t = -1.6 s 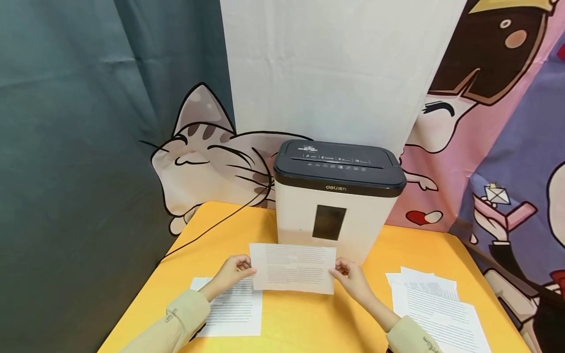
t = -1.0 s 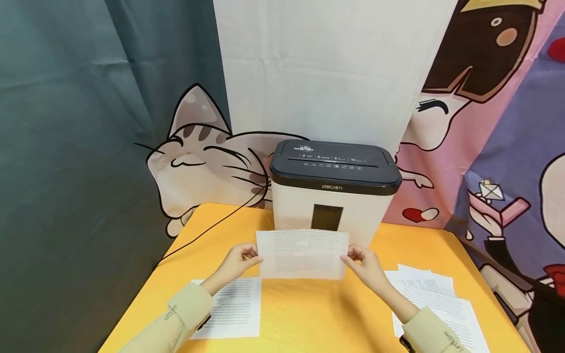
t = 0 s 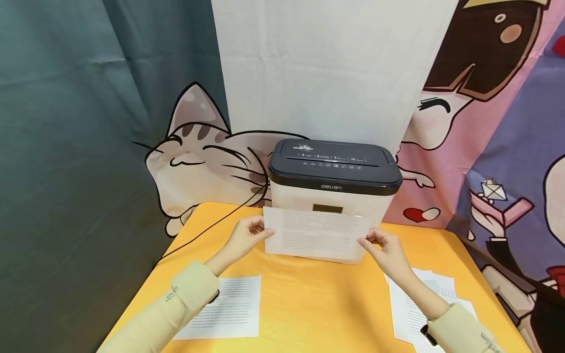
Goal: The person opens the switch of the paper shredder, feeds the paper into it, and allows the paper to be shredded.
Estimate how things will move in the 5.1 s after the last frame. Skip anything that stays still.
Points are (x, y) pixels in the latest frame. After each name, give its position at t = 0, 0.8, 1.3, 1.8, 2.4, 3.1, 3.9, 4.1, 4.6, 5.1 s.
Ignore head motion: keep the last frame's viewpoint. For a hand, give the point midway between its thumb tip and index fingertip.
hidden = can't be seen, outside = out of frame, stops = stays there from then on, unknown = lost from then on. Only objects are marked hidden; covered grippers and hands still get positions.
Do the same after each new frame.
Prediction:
printed paper sheet: (316, 234) (323, 203) (328, 173) (334, 144) (337, 132) (335, 136) (336, 142) (336, 144) stops
left hand: (269, 233) (275, 203) (273, 173) (284, 145) (292, 131) (293, 135) (294, 142) stops
right hand: (361, 243) (372, 214) (381, 183) (384, 152) (382, 139) (377, 147) (380, 146) (379, 149) (376, 152) (378, 155)

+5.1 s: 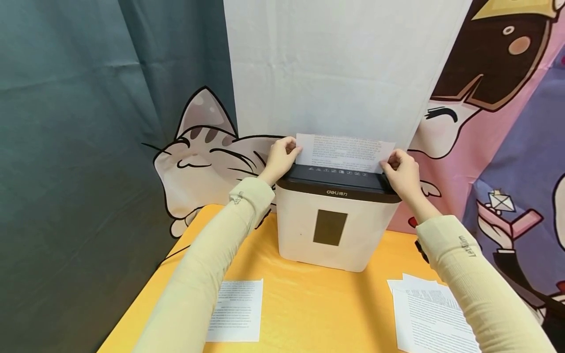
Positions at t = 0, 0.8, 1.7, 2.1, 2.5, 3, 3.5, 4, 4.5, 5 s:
left hand: (300, 147) (303, 152) (298, 153) (288, 164) (276, 181) (259, 209) (246, 238) (234, 268) (218, 287) (203, 290)
right hand: (384, 162) (380, 164) (369, 169) (368, 175) (364, 186) (347, 213) (332, 235) (312, 260) (292, 281) (280, 297)

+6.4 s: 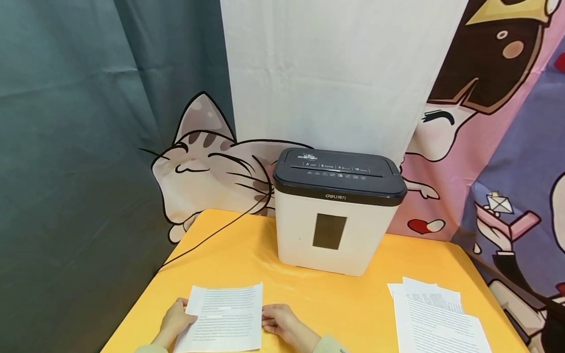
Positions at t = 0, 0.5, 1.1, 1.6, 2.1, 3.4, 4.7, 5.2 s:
printed paper sheet: (222, 318) (230, 321) (248, 309) (259, 302) (275, 292) (315, 236) (341, 155) (344, 144)
left hand: (188, 315) (200, 321) (216, 306) (228, 298) (245, 286) (274, 230) (284, 151) (294, 139)
right hand: (259, 315) (263, 320) (282, 309) (294, 303) (313, 295) (358, 238) (394, 160) (393, 146)

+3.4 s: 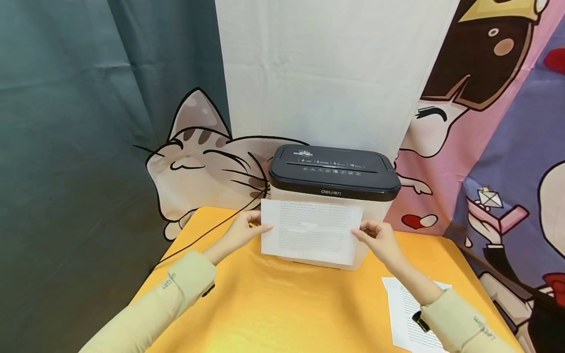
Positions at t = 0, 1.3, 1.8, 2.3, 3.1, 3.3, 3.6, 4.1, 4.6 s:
printed paper sheet: (311, 231) (335, 152) (338, 140) (337, 142) (333, 151) (333, 153) (332, 154) (330, 160) (329, 165)
left hand: (270, 227) (280, 148) (290, 135) (293, 137) (291, 152) (290, 155) (290, 156) (291, 157) (295, 155)
right hand: (353, 233) (388, 157) (387, 143) (383, 146) (374, 158) (373, 160) (371, 161) (370, 164) (367, 164)

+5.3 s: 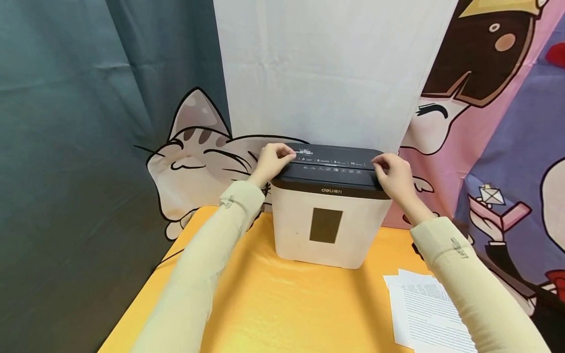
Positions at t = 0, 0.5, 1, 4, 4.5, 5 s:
printed paper sheet: (437, 323) (437, 323) (437, 323) (432, 321) (422, 308) (401, 283)
left hand: (294, 155) (284, 162) (292, 196) (395, 311) (388, 306) (363, 280)
right hand: (374, 163) (387, 179) (397, 209) unknown

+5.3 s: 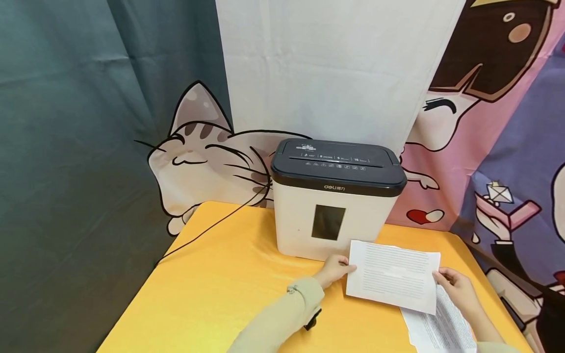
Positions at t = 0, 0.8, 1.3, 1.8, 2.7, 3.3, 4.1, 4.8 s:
printed paper sheet: (393, 275) (372, 264) (352, 270) (344, 269) (336, 256) (334, 232) (333, 194) (339, 159)
left hand: (353, 272) (335, 261) (316, 260) (309, 259) (296, 249) (291, 224) (287, 183) (287, 152)
right hand: (435, 277) (401, 271) (386, 274) (376, 266) (371, 260) (375, 234) (374, 201) (389, 161)

